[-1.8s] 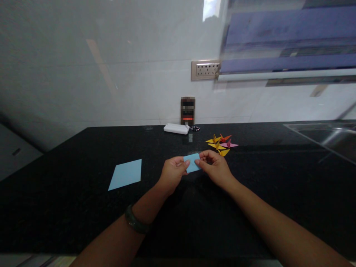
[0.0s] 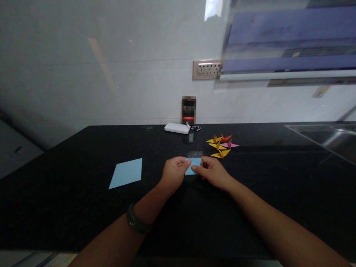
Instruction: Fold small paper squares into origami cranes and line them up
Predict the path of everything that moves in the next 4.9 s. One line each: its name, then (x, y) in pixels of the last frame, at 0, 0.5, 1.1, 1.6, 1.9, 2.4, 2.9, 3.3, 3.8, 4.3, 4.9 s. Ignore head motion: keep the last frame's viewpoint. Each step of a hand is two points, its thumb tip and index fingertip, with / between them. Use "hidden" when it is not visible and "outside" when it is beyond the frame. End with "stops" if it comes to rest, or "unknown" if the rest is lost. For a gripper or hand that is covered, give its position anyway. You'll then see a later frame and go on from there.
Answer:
folded light blue origami paper: (192, 166) (192, 168) (193, 168) (190, 161) (189, 160) (193, 160) (193, 162) (192, 162) (195, 163) (196, 163) (195, 159)
left hand: (193, 161)/(193, 163) (197, 165)/(191, 166) (194, 163)/(191, 168) (191, 160)/(192, 163) (190, 160)/(192, 162) (193, 161)/(195, 162) (197, 164)/(197, 167) (194, 164)/(195, 169) (196, 165)/(196, 171) (196, 165)/(194, 169) (193, 161)/(192, 158)
right hand: (193, 168)/(200, 171) (194, 167)/(202, 174) (195, 166)/(200, 173) (194, 175)/(194, 155) (196, 171)/(192, 162) (200, 161)/(198, 163) (199, 162)/(198, 165) (199, 161)/(198, 165) (194, 163)/(199, 168) (197, 162)/(200, 168) (198, 162)/(197, 162)

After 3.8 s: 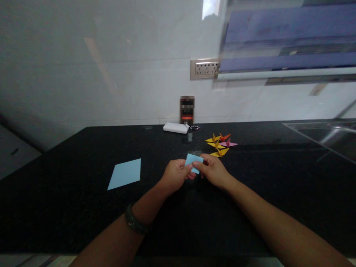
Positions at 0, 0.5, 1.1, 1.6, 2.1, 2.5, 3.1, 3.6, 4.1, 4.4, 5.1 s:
left hand: (195, 165)/(195, 170) (195, 165)/(193, 168) (192, 161)/(191, 157) (195, 164)/(192, 158) (194, 161)/(189, 161) (192, 160)/(186, 155) (193, 162)/(193, 160) (193, 161)/(192, 160) (188, 156)/(190, 160) (190, 158)/(191, 162) (192, 159)/(196, 159)
right hand: (193, 163)/(198, 168) (196, 162)/(199, 167) (197, 161)/(196, 162) (197, 164)/(196, 164) (198, 160)/(196, 163) (197, 161)/(198, 162) (192, 167)/(193, 167) (189, 170)/(190, 170) (191, 165)/(190, 166) (191, 165)/(192, 162) (196, 160)/(195, 159)

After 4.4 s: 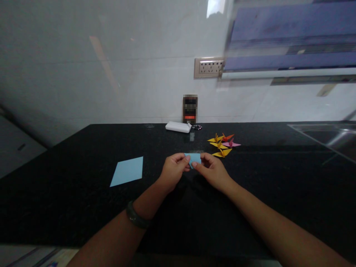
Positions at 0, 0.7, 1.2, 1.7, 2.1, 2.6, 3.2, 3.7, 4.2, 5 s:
folded light blue origami paper: (194, 159) (195, 164) (193, 167) (193, 171) (193, 166) (193, 167) (192, 168) (198, 174) (194, 159) (195, 159)
left hand: (192, 157)/(193, 161) (194, 158)/(198, 159) (193, 160)/(196, 163) (194, 161)/(195, 166) (194, 160)/(195, 160) (194, 160)/(195, 162) (188, 152)/(193, 162) (200, 169)/(199, 173) (193, 158)/(197, 161) (198, 163)/(199, 167)
right hand: (193, 164)/(194, 161) (198, 159)/(197, 159) (199, 168)/(191, 165) (198, 170)/(192, 171) (195, 165)/(196, 165) (196, 164)/(197, 169) (195, 164)/(197, 169) (197, 164)/(196, 168) (201, 165)/(195, 165) (200, 160)/(200, 163)

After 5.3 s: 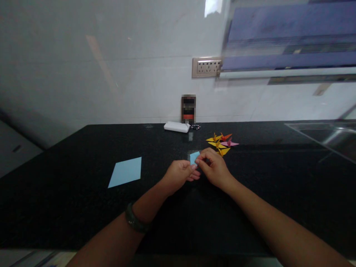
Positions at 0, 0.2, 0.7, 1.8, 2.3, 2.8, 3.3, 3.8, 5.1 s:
folded light blue origami paper: (194, 159) (194, 159) (198, 161) (196, 159) (193, 162) (195, 165) (196, 169) (196, 167) (194, 166)
left hand: (198, 165)/(198, 171) (199, 167)/(199, 172) (198, 170)/(200, 174) (198, 166)/(196, 168) (193, 160)/(192, 159) (195, 163)/(193, 161) (194, 164)/(192, 162) (195, 162)/(194, 163) (192, 159)/(194, 165)
right hand: (198, 160)/(199, 163) (199, 160)/(199, 163) (193, 165)/(195, 162) (195, 161)/(196, 166) (194, 163)/(197, 166) (196, 163)/(197, 165) (197, 163)/(198, 163) (199, 163)/(195, 161) (196, 159)/(197, 164)

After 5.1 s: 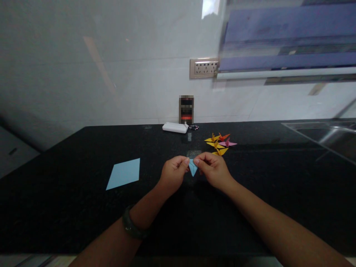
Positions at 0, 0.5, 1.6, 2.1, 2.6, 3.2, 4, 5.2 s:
left hand: (190, 160)/(192, 166) (196, 166)/(194, 170) (192, 160)/(189, 159) (192, 163)/(188, 160) (192, 163)/(190, 161) (192, 162)/(193, 165) (190, 163)/(192, 167) (198, 170)/(196, 166)
right hand: (195, 160)/(195, 165) (196, 160)/(190, 158) (193, 161)/(192, 161) (194, 162)/(195, 161) (199, 163)/(196, 164) (199, 160)/(193, 156) (194, 164)/(194, 167) (196, 156)/(198, 164)

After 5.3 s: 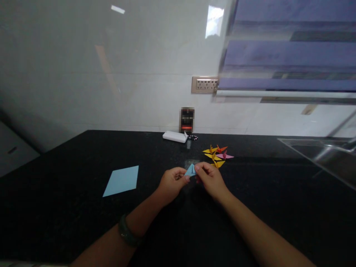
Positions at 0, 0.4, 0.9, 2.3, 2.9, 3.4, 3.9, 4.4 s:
left hand: (192, 178)/(191, 177) (185, 169)/(185, 171) (193, 181)/(189, 169) (182, 169)/(185, 172) (182, 167)/(185, 172) (181, 167)/(182, 171) (182, 166)/(185, 171) (184, 171)/(185, 172)
right hand: (195, 167)/(192, 170) (191, 177)/(186, 169) (192, 171)/(190, 175) (190, 167)/(190, 170) (191, 166)/(191, 167) (187, 172)/(184, 165) (188, 170)/(183, 172) (190, 168)/(186, 178)

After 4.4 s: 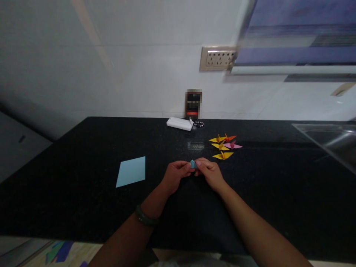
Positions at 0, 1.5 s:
right hand: (197, 163)/(194, 171) (197, 163)/(195, 162)

